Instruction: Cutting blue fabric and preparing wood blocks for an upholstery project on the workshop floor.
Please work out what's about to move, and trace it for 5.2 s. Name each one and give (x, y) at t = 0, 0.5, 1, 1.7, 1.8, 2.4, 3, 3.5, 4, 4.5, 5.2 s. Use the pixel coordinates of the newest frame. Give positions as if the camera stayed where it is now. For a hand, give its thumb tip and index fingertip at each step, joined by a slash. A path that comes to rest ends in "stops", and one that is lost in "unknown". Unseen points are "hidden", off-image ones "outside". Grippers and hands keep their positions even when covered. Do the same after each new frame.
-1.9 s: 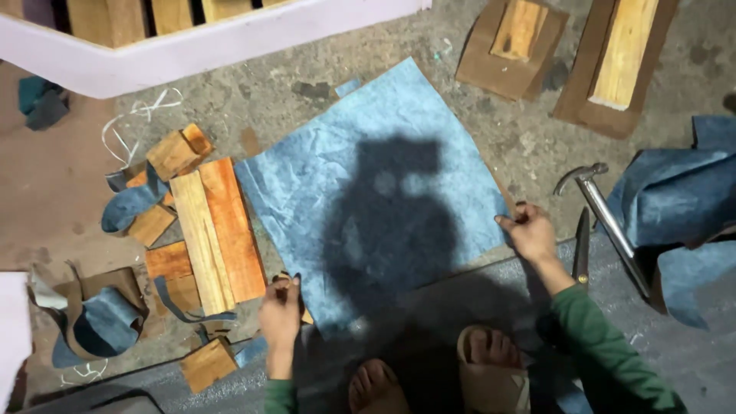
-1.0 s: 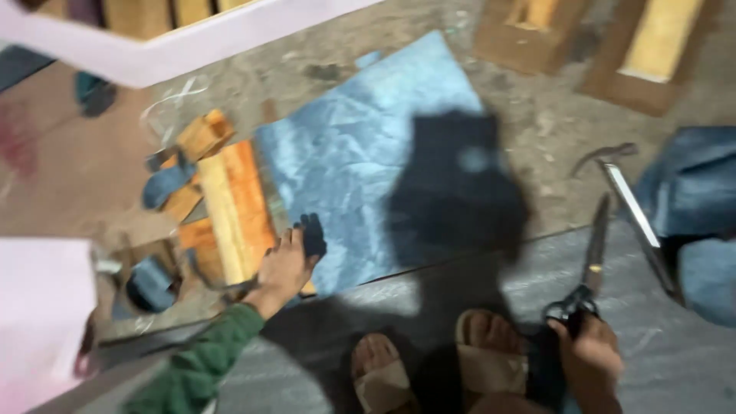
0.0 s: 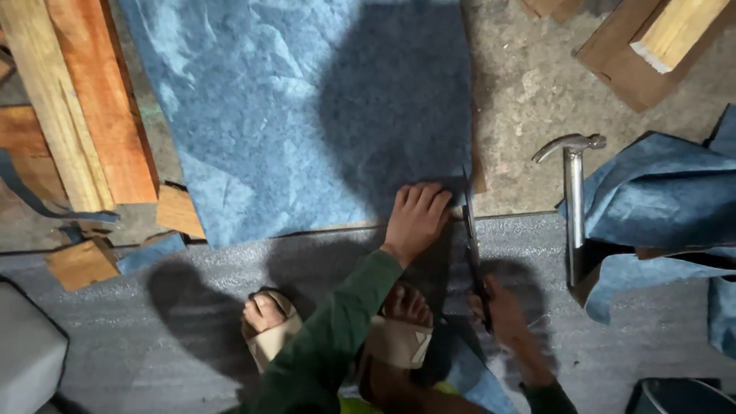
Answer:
large blue fabric sheet: (305, 92) (305, 102) (299, 107) (294, 102) (290, 100) (247, 108) (237, 113) (233, 106) (234, 95) (242, 86) (219, 306)
black-handled scissors: (473, 247) (469, 245) (471, 233) (462, 180) (461, 175) (456, 131) (449, 99) (439, 62) (428, 32) (422, 4) (499, 68)
left hand: (447, 212)/(447, 191) (442, 211)/(448, 198) (445, 211)/(451, 198) (447, 214)/(450, 202) (446, 215)/(451, 201) (448, 214)/(451, 200) (452, 213)/(453, 202) (452, 210)/(449, 205) (453, 208)/(450, 203) (453, 207)/(448, 202) (420, 238)/(422, 190)
right hand: (474, 297)/(475, 294) (475, 287)/(469, 288) (463, 277)/(476, 278) (452, 235)/(460, 232) (452, 227)/(460, 225) (459, 186)/(456, 179) (453, 147)/(452, 148) (448, 110)/(454, 124) (438, 73)/(443, 92) (433, 35)/(438, 59) (482, 102)/(498, 117)

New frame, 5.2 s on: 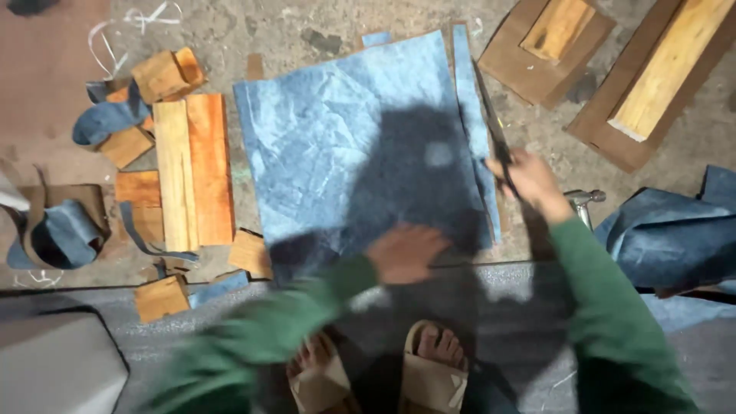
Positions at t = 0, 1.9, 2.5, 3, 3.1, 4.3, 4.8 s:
large blue fabric sheet: (362, 155) (366, 251) (366, 251) (366, 251) (366, 251) (397, 163) (397, 164)
black-handled scissors: (497, 136) (528, 266) stops
pale wooden plank: (176, 176) (193, 138) (202, 99) (415, 187) (419, 169) (452, 151) (452, 151)
left hand: (439, 268)/(440, 228) (191, 148)/(182, 150) (194, 159)/(160, 134) (394, 212)/(390, 191) (365, 222)/(353, 197) (337, 212)/(318, 187) (289, 190)/(269, 179)

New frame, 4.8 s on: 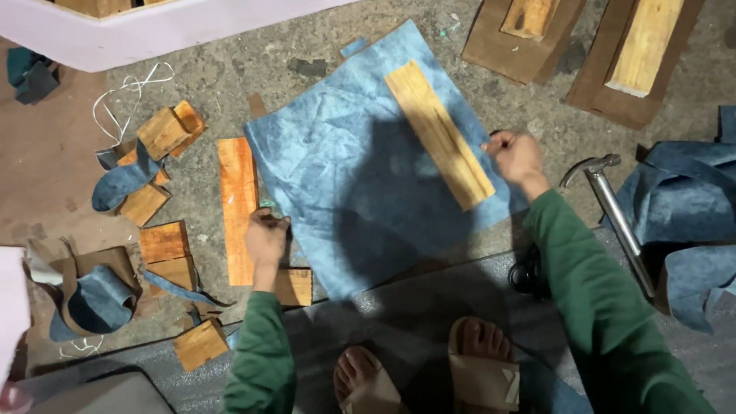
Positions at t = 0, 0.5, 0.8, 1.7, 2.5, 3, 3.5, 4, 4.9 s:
large blue fabric sheet: (379, 167) (378, 164) (366, 165) (357, 182) (358, 188) (358, 189) (356, 196) stops
black-handled scissors: (530, 259) (526, 225) (522, 247) (476, 296) (477, 291) (474, 281) (438, 261) (422, 244) (399, 212)
left hand: (286, 218)/(265, 212) (310, 227)/(284, 217) (375, 234)/(373, 223) (433, 263)/(422, 247) (426, 269)/(429, 258) (426, 269)/(429, 262) (425, 273)/(429, 264) stops
right hand: (482, 150)/(492, 154) (522, 281)/(545, 273) (537, 292)/(538, 294) (526, 340)/(514, 340) (526, 328)/(513, 321) (523, 325)/(514, 326) (483, 298)/(482, 305) (460, 281)/(468, 288) (434, 242)/(438, 248)

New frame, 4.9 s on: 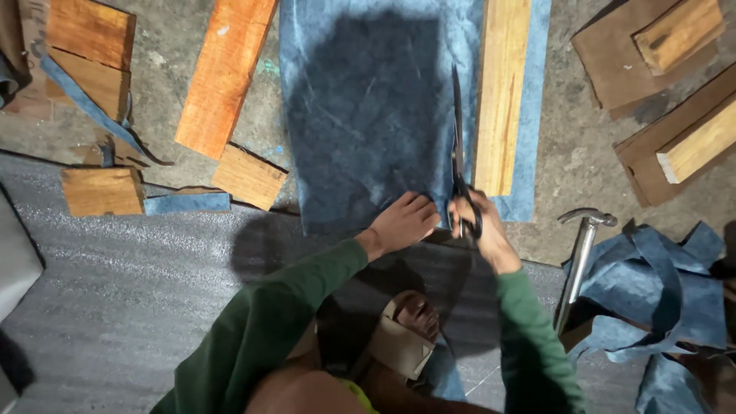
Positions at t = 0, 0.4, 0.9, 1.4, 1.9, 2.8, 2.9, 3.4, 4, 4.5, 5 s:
large blue fabric sheet: (397, 98) (399, 94) (390, 86) (384, 84) (381, 84) (251, 130) stops
black-handled scissors: (458, 159) (457, 137) (464, 98) (460, 54) (467, 24) (591, 287) stops
pale wooden plank: (503, 94) (503, 94) (503, 94) (503, 94) (503, 94) (543, 122) (546, 122) (613, 137) (614, 257) (488, 304) (601, 356)
rectangular blue fabric piece with brown backing: hidden hidden hidden hidden hidden (553, 119) (553, 119) (538, 112) (188, 282) outside (568, 319)
left hand: (429, 226)/(428, 219) (432, 223)/(430, 222) (432, 220)/(432, 215) (432, 216)/(432, 214) (437, 217)/(439, 210) (429, 201)/(429, 178) (475, 196)/(475, 178) (495, 194)/(478, 202) (62, 255)/(83, 219) unknown
right hand: (456, 202)/(453, 208) (451, 179)/(452, 192) (455, 143)/(464, 152) (455, 97)/(459, 115) (461, 57)/(469, 80) (505, 206)/(560, 184) (498, 195)/(551, 177) (559, 205)/(567, 185) (518, 276)/(572, 264) (408, 244)/(428, 224) (492, 334)/(531, 329)

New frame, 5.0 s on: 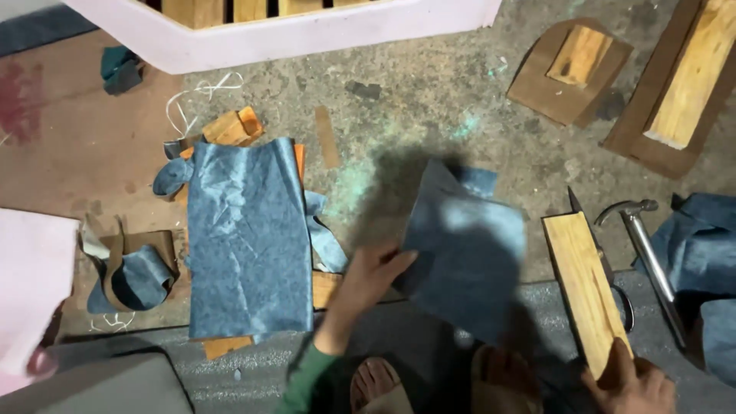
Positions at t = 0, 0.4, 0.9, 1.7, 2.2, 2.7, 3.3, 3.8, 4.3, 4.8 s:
pale wooden plank: (588, 293) (556, 246) (556, 246) (556, 246) (511, 256) (426, 238) (431, 239) (440, 195) (475, 72) (475, 72)
rectangular blue fabric piece with brown backing: (462, 253) (422, 264) (420, 245) (430, 234) (430, 234) (430, 234) (424, 237) (436, 194) (465, 80) (465, 80)
rectangular blue fabric piece with brown backing: hidden hidden hidden (398, 365) (350, 397) (324, 393) (277, 386) (277, 386) (277, 386) outside
left hand: (408, 258)/(394, 267) (381, 334)/(373, 344) (355, 319)/(345, 331) (394, 348)/(373, 312) outside unknown
right hand: (586, 366)/(619, 339) (486, 258)/(496, 250) (486, 183)/(489, 184) (533, 308)/(562, 281) (543, 307)/(544, 249) (446, 251)/(409, 233) (488, 197)/(499, 170) (524, 144)/(531, 142) (532, 87)/(538, 78) (420, 312)/(418, 296)

